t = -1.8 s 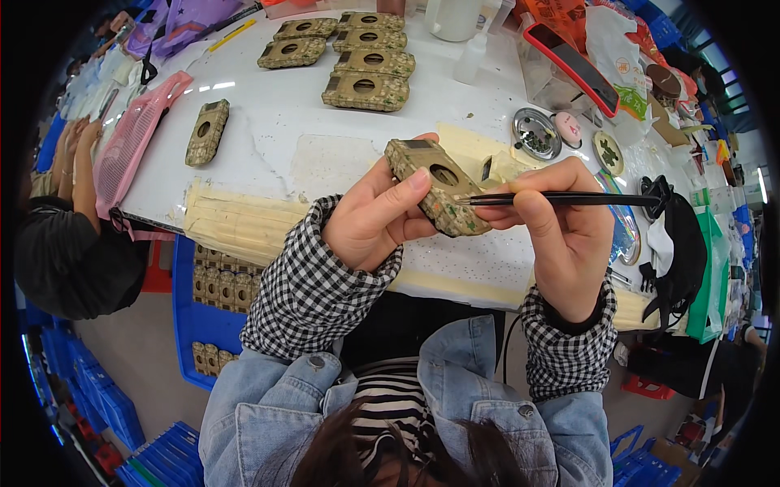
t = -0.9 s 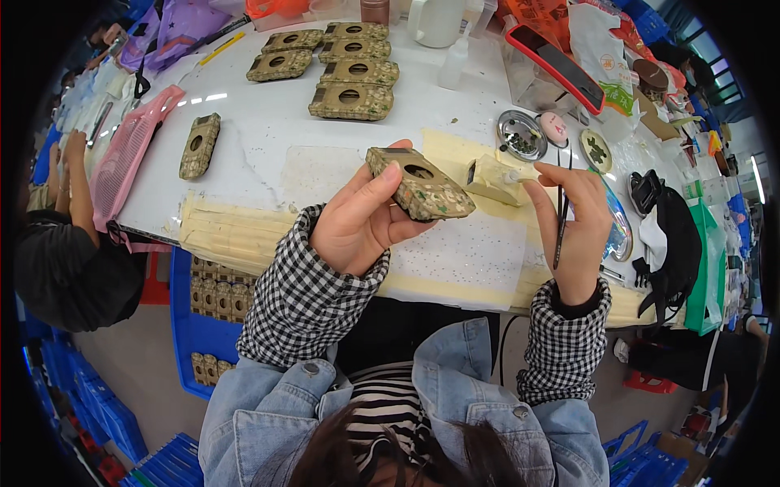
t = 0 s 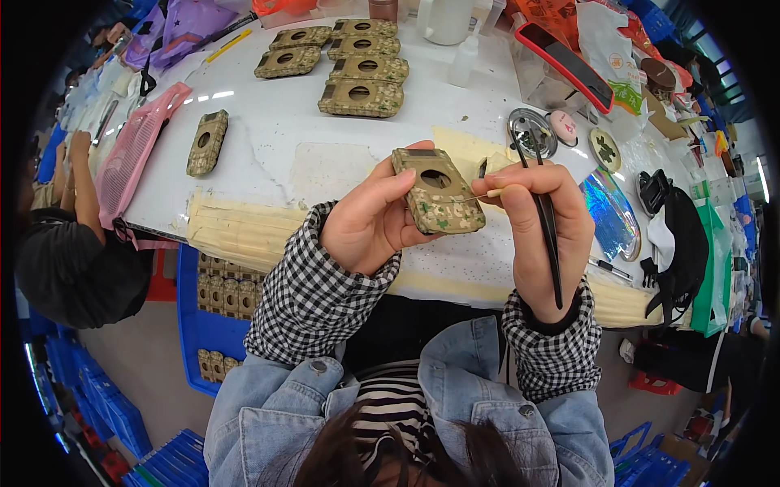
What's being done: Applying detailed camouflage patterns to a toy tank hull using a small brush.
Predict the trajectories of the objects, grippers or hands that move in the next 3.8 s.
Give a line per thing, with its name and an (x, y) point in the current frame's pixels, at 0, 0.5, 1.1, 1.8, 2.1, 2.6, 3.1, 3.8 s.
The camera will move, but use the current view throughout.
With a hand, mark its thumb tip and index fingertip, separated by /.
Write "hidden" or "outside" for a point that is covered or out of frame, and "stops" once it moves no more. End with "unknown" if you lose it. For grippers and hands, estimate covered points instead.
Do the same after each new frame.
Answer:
black tweezers: (545, 217) (541, 216) (543, 215) (584, 218) (571, 259) (557, 239) stops
small thin applicator brush: (490, 194) (486, 192) (488, 191) (531, 178) stops
right hand: (503, 192)/(501, 183) (499, 189)/(498, 183) (501, 188)/(499, 183) (561, 191)/(583, 157) (544, 254)/(544, 240) (532, 234)/(532, 235) stops

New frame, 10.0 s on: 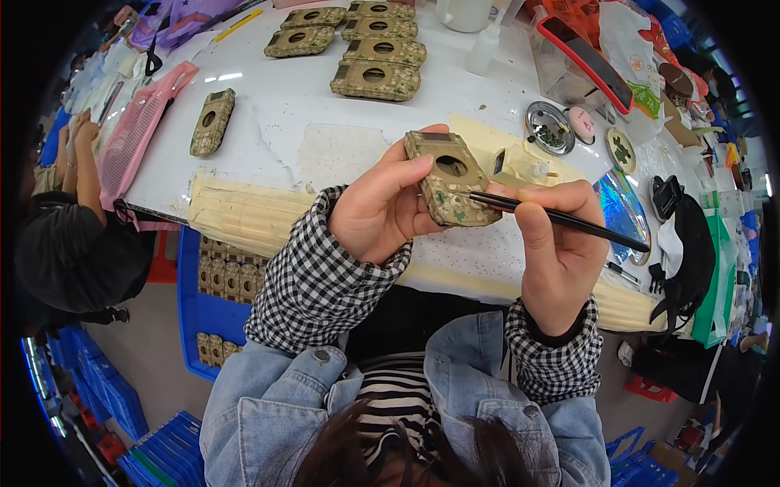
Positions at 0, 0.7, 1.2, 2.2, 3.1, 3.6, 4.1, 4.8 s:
black tweezers: (559, 217) (559, 216) (558, 217) (558, 217) (578, 211) (592, 216) (612, 239) (568, 211)
small thin applicator brush: (551, 174) (551, 174) (551, 174) (551, 174) (551, 174) (551, 174) (588, 173) (522, 180)
right hand: (513, 209)/(520, 199) (517, 210)/(523, 200) (511, 210)/(519, 200) (515, 210)/(523, 200) (567, 204)/(562, 184) (575, 184)/(582, 173) (595, 185)/(604, 179) (538, 178)/(531, 171)

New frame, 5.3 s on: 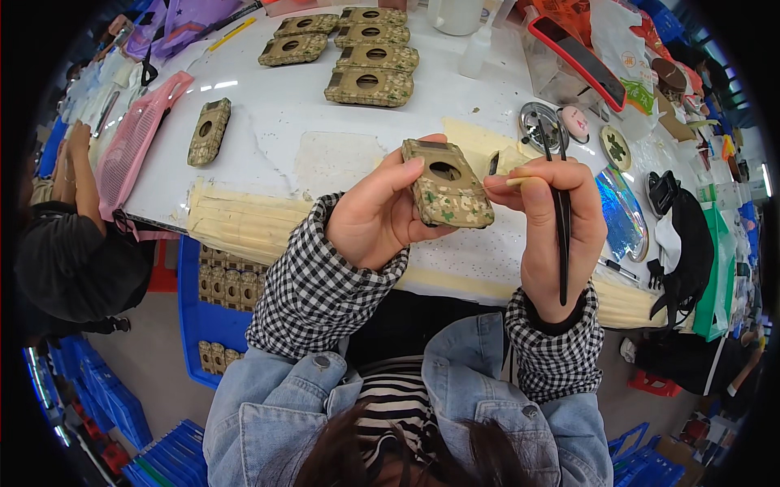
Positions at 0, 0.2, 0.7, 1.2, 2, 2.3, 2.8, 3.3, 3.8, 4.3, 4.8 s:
black tweezers: (561, 211) (588, 209) (579, 199) (573, 255) (557, 238) stops
small thin applicator brush: (513, 181) (548, 178) stops
right hand: (529, 179)/(522, 172) (565, 173)/(557, 168) (559, 171)/(569, 164) (545, 250)/(545, 231) (531, 234)/(531, 232) (532, 233)/(532, 233) (532, 233)/(530, 232) (534, 232)/(532, 233) (540, 229)/(537, 231) (536, 231)/(533, 231) (534, 231)/(531, 230)

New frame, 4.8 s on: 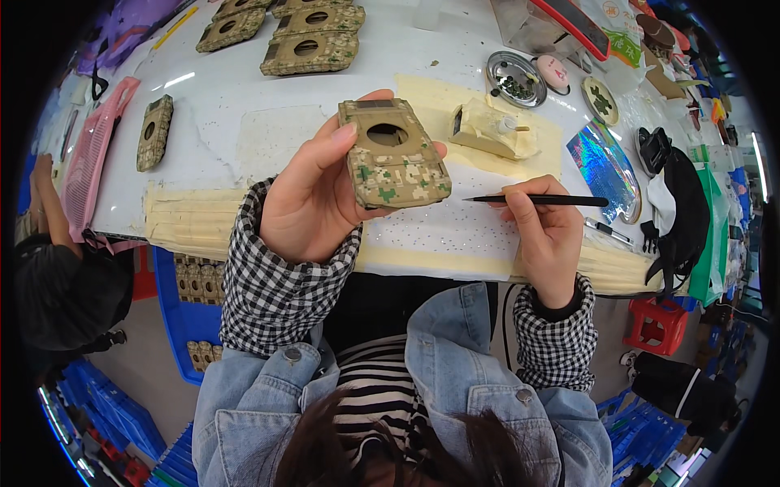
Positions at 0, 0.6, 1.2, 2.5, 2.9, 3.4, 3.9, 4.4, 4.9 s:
black tweezers: (537, 198) (540, 201) (538, 200) (550, 157) (547, 160) (548, 162) (546, 164) (546, 170) (545, 172)
right hand: (511, 195)/(509, 194) (513, 196)/(510, 197) (511, 195)/(510, 196) (501, 149)/(493, 144) (488, 155)/(486, 148) (491, 159)/(489, 151) (489, 163)/(489, 153) (485, 170)/(488, 153) (481, 171)/(486, 154)

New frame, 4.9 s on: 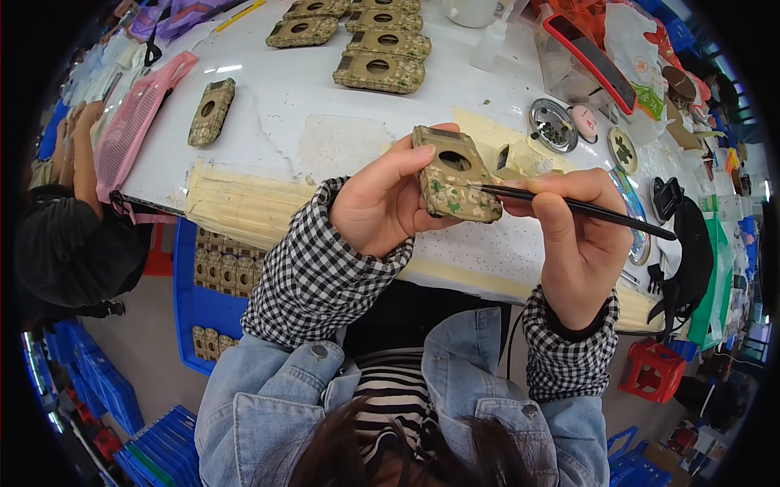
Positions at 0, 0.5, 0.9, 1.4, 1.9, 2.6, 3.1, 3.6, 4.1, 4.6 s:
black tweezers: (578, 207) (580, 210) (578, 210) (577, 208) (576, 208) (628, 208) (581, 205) (584, 225) (572, 221) (572, 213)
small thin applicator brush: (557, 171) (557, 171) (557, 171) (557, 171) (557, 171) (557, 171) (553, 165) (541, 184) (525, 180) (522, 174)
right hand: (530, 201)/(535, 188) (535, 201)/(539, 188) (530, 204)/(534, 192) (530, 202)/(534, 190) (530, 204)/(533, 189) (619, 195)/(614, 180) (563, 174)/(571, 168) (550, 180)/(547, 174) (541, 174)/(537, 173) (542, 164)/(532, 165)

